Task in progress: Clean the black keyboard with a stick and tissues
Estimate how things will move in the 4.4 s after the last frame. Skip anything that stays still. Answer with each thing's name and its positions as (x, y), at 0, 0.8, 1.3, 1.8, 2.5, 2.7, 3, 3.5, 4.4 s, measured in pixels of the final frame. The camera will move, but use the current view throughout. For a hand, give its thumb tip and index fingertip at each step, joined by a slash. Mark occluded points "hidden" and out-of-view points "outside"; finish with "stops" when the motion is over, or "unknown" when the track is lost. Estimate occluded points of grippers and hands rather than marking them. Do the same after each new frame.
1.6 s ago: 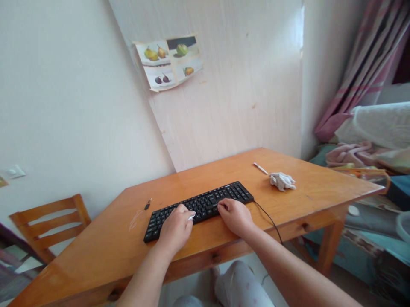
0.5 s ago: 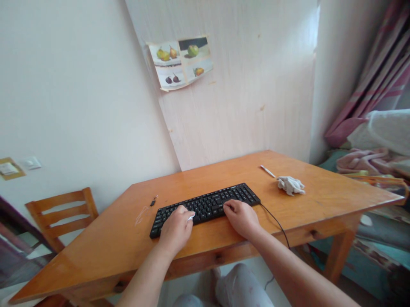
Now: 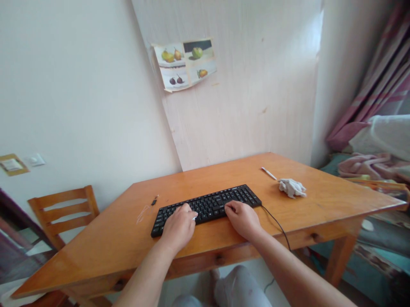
small white tissue: (195, 217) (189, 219) (189, 220) (180, 214) (185, 221) (186, 219) (179, 217) (179, 223) (174, 222)
left hand: (192, 218)/(198, 218) (187, 221)/(193, 219) (187, 221)/(193, 221) (179, 216)/(185, 216) (182, 222)/(188, 224) (183, 222)/(189, 222) (177, 219)/(184, 218) (177, 224)/(183, 225) (170, 227)/(176, 228)
right hand: (228, 208)/(226, 214) (228, 208)/(226, 214) (228, 208)/(226, 214) (228, 207)/(227, 215) (228, 208)/(228, 216) (228, 208)/(227, 215) (228, 208)/(228, 216) (228, 208)/(227, 216) (230, 207)/(228, 204)

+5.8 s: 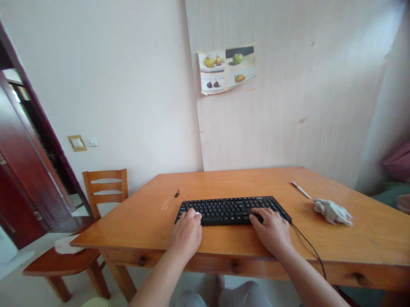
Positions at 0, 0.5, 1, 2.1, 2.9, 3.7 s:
small white tissue: (198, 215) (181, 222) (201, 224) hidden hidden (258, 215)
left hand: (197, 223)/(201, 222) (178, 226)/(185, 221) (199, 227)/(205, 220) (233, 224)/(239, 221) (257, 221)/(262, 224) (257, 216)/(262, 218)
right hand: (253, 216)/(251, 212) (253, 216)/(251, 212) (253, 215)/(251, 212) (260, 211)/(258, 204) (273, 205)/(266, 200) (271, 205)/(266, 200)

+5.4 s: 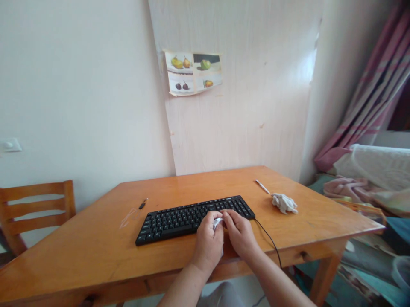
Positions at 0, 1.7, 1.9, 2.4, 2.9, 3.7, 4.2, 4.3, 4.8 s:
black keyboard: (197, 218) (197, 218) (193, 217) (192, 197) (191, 194) stops
small white tissue: (218, 224) (228, 223) (226, 220) (214, 199) (226, 189) (222, 194) (221, 195) (221, 195) (211, 191)
left hand: (220, 221)/(223, 218) (225, 232)/(216, 203) (217, 232)/(210, 201) (207, 197)/(202, 186) (210, 194)/(204, 182) (212, 197)/(205, 184) stops
right hand: (224, 215)/(218, 217) (229, 212)/(228, 213) (225, 209)/(224, 211) (213, 191)/(213, 194) (224, 181)/(222, 181) (222, 190)/(218, 193) (221, 191)/(218, 193) (221, 190)/(217, 192) (209, 191)/(210, 194)

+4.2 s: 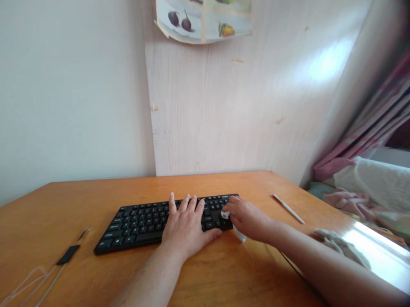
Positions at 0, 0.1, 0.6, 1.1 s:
small white tissue: (233, 223) (233, 222) (218, 218) (223, 221)
right hand: (233, 215)/(227, 218) (232, 214)/(225, 216) (216, 218)/(215, 222) (228, 222)/(222, 226)

